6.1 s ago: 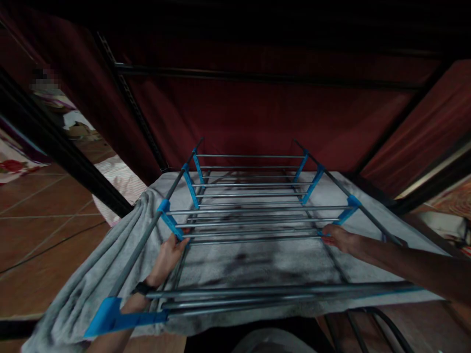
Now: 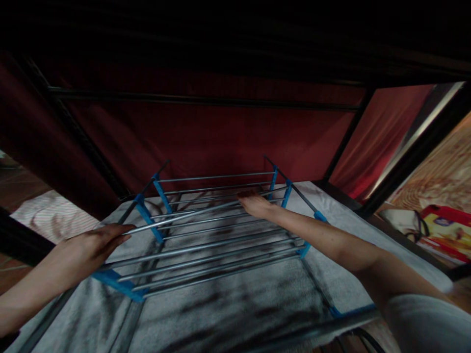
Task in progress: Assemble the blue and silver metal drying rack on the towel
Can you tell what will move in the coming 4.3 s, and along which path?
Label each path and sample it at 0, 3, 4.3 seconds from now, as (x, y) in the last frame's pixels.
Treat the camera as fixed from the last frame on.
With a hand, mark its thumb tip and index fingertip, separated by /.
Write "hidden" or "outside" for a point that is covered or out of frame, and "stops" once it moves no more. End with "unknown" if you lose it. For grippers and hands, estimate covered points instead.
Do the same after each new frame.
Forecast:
blue and silver drying rack: (224, 247) (238, 245) hidden
silver metal rod: (206, 211) (237, 197) (238, 197)
left hand: (125, 237)/(134, 231) (156, 195)/(154, 203) unknown
right hand: (243, 202)/(237, 203) (188, 207)/(192, 207) (188, 206)/(192, 208)

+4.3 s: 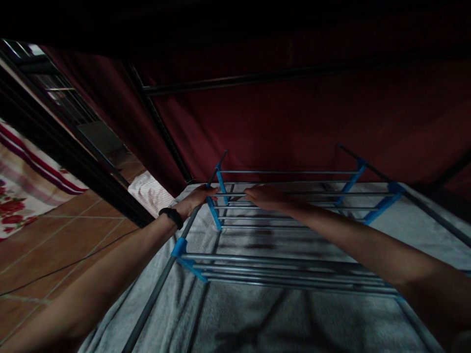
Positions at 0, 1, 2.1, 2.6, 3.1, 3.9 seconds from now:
blue and silver drying rack: hidden (283, 243) (281, 245) (282, 247) (283, 216) (280, 215)
silver metal rod: (298, 194) (279, 192) stops
right hand: (244, 198)/(246, 199) (397, 175)/(379, 184) (391, 178)/(384, 182) (376, 157)/(373, 161) (353, 159)/(354, 162) (352, 162)/(345, 163)

